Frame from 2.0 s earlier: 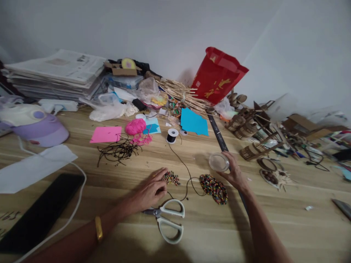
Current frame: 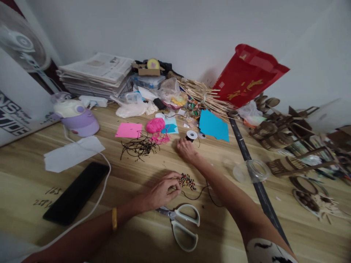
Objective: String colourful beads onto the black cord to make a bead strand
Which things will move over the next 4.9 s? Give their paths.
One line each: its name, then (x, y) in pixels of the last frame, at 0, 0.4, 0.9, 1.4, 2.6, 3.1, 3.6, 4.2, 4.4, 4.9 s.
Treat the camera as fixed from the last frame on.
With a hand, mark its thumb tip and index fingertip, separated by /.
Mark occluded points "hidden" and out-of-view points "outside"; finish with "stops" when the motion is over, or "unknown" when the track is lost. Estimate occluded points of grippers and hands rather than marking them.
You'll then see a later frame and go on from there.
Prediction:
black cord: (204, 188) (204, 188) (210, 181) (211, 190) (213, 189) (211, 189) (213, 191) (212, 189) (213, 189) (210, 179)
left hand: (178, 191)/(179, 194) (180, 190)/(179, 193) (182, 197)/(180, 200) (186, 218)/(182, 221) (188, 199)/(189, 203) (187, 201)/(184, 204) (194, 216)/(193, 215) (189, 213)/(189, 218) (187, 200)/(187, 205) (184, 179)/(183, 183)
right hand: (181, 146)/(178, 146) (179, 164)/(178, 166) (174, 189)/(175, 189) (205, 209)/(199, 206) (195, 207)/(196, 211) (200, 218)/(200, 223) (205, 217)/(205, 224) (191, 217)/(193, 215) (192, 203)/(194, 205) (201, 189)/(200, 189)

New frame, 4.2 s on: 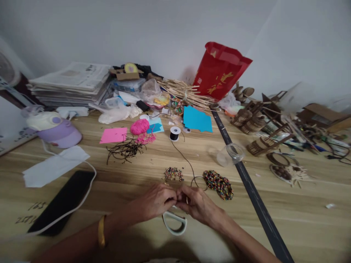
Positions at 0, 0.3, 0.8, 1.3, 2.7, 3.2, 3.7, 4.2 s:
black cord: (194, 175) (195, 175) (192, 167) (192, 167) (194, 174) stops
left hand: (176, 201)/(176, 205) (173, 190)/(174, 194) (168, 172)/(168, 175) (182, 168)/(182, 168) (173, 185)/(172, 184) (173, 186)/(173, 185) stops
right hand: (176, 203)/(177, 201) (177, 191)/(178, 192) (184, 177)/(185, 178) (193, 168)/(193, 171) (182, 189)/(180, 190) stops

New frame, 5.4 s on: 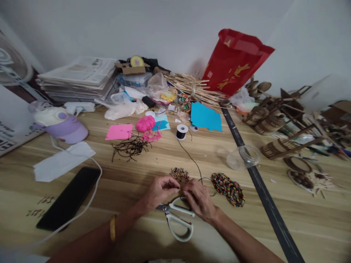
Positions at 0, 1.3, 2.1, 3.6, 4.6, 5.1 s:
right hand: (186, 193)/(183, 194) (186, 193)/(182, 195) (185, 194)/(182, 195) (182, 199)/(184, 194) (202, 178)/(196, 177) (180, 192)/(178, 192)

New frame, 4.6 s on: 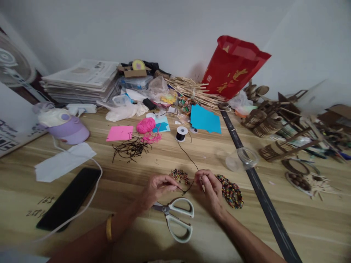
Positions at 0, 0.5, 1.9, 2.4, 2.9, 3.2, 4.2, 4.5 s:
left hand: (177, 188)/(178, 189) (178, 188)/(180, 190) (176, 186)/(174, 189) (177, 192)/(178, 195) (176, 186)/(177, 189) (174, 184)/(175, 187) (166, 182)/(169, 182) (167, 181)/(170, 182)
right hand: (201, 178)/(195, 178) (180, 193)/(178, 192) (192, 190)/(185, 191) (193, 193)/(191, 195) (175, 189)/(177, 187) (176, 187)/(176, 189) (179, 189)/(177, 191) (179, 188)/(178, 191)

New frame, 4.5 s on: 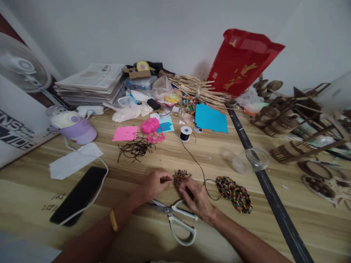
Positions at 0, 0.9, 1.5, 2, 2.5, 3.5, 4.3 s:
left hand: (170, 182)/(173, 182) (175, 187)/(176, 185) (176, 188)/(176, 186) stops

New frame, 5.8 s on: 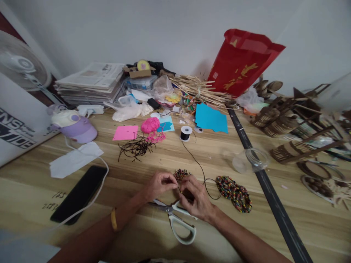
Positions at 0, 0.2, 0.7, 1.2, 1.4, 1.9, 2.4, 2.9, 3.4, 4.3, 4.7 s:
right hand: (181, 194)/(180, 194) (185, 189)/(184, 192) (182, 188)/(179, 188) (187, 179)/(186, 182) (187, 178)/(187, 179) (189, 177)/(189, 180) (187, 181)/(187, 184) (185, 184)/(183, 188) stops

